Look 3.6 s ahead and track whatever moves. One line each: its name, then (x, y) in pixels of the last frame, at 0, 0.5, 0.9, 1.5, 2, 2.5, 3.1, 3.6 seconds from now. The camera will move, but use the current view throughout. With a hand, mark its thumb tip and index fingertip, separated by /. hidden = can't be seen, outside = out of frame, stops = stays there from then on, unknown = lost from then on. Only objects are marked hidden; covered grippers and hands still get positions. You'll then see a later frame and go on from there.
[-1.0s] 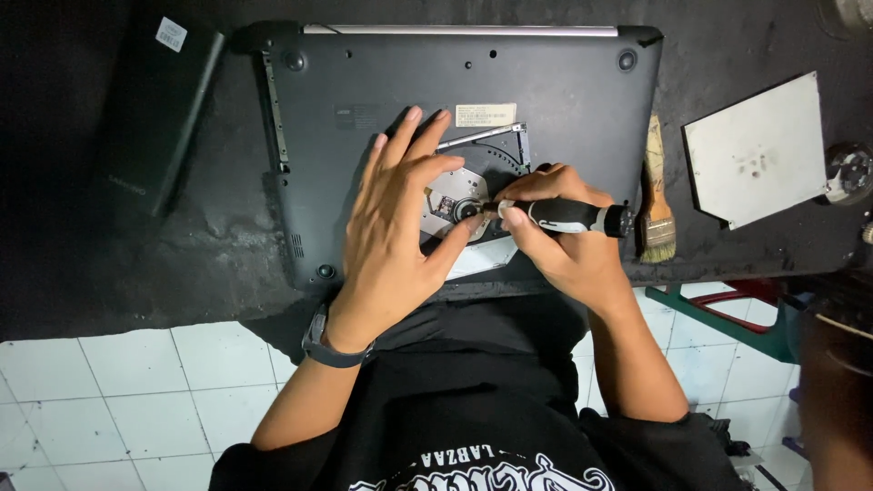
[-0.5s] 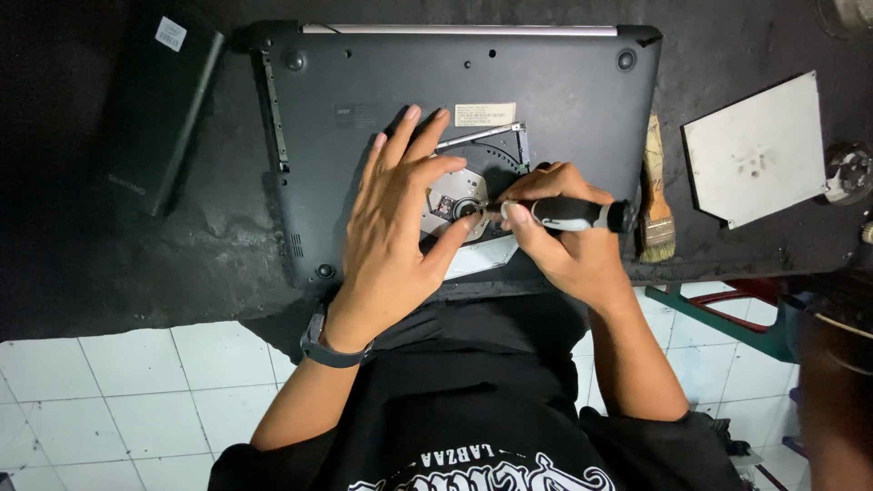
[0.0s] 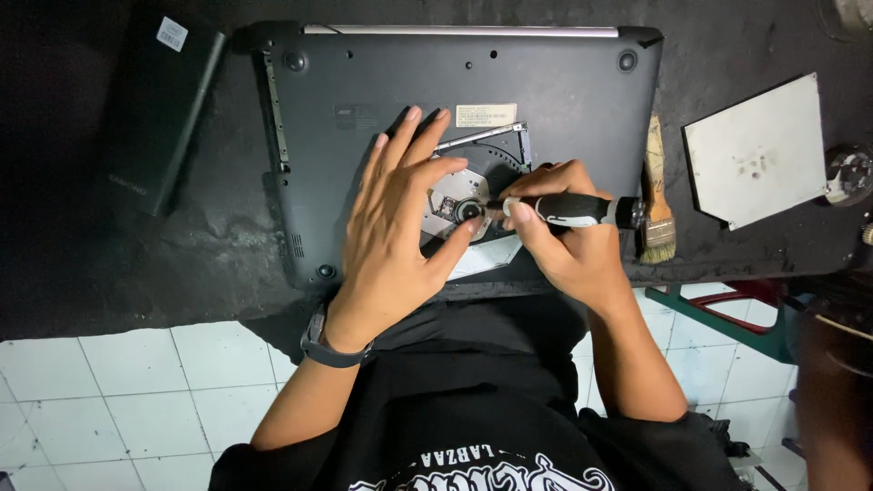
left hand: (477, 214)/(466, 168) (475, 214)/(466, 168) (467, 212)/(468, 172) (474, 216)/(468, 171) (475, 213)/(468, 173) (444, 194)/(469, 171) (475, 215)/(469, 170) (477, 212)/(470, 172)
right hand: (517, 204)/(521, 196) (507, 211)/(512, 198) (511, 209)/(517, 204) (515, 206)/(519, 196) (511, 209)/(518, 200) (529, 201)/(541, 200) (507, 208)/(516, 195) (506, 209)/(516, 205)

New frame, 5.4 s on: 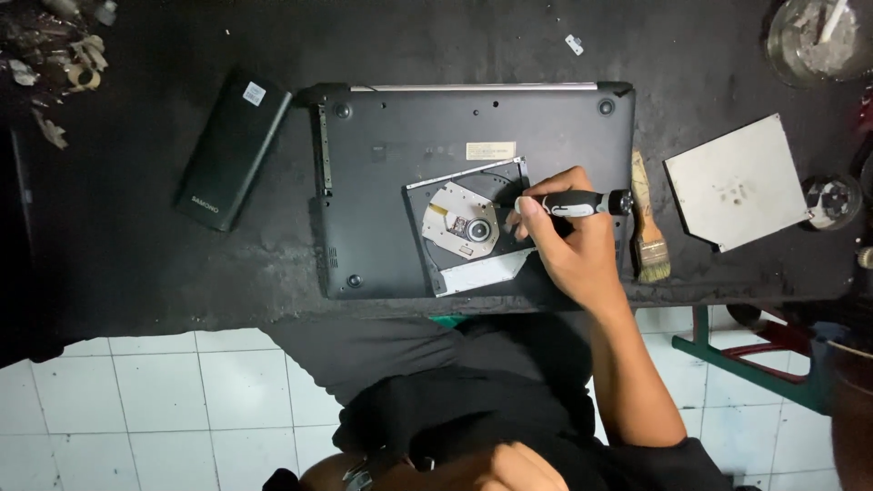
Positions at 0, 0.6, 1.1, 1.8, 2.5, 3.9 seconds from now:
black and white screwdriver: (569, 203) (586, 206) (595, 198) (586, 212) (582, 207) (583, 205)
opened laptop optical drive: (473, 225) (480, 224) (472, 223) (471, 181) (467, 196) (468, 194)
right hand: (527, 199)/(529, 195) (564, 184)/(546, 170) (580, 178)/(561, 164) (534, 198)/(564, 197) (533, 191)/(558, 194) (539, 196)/(565, 191)

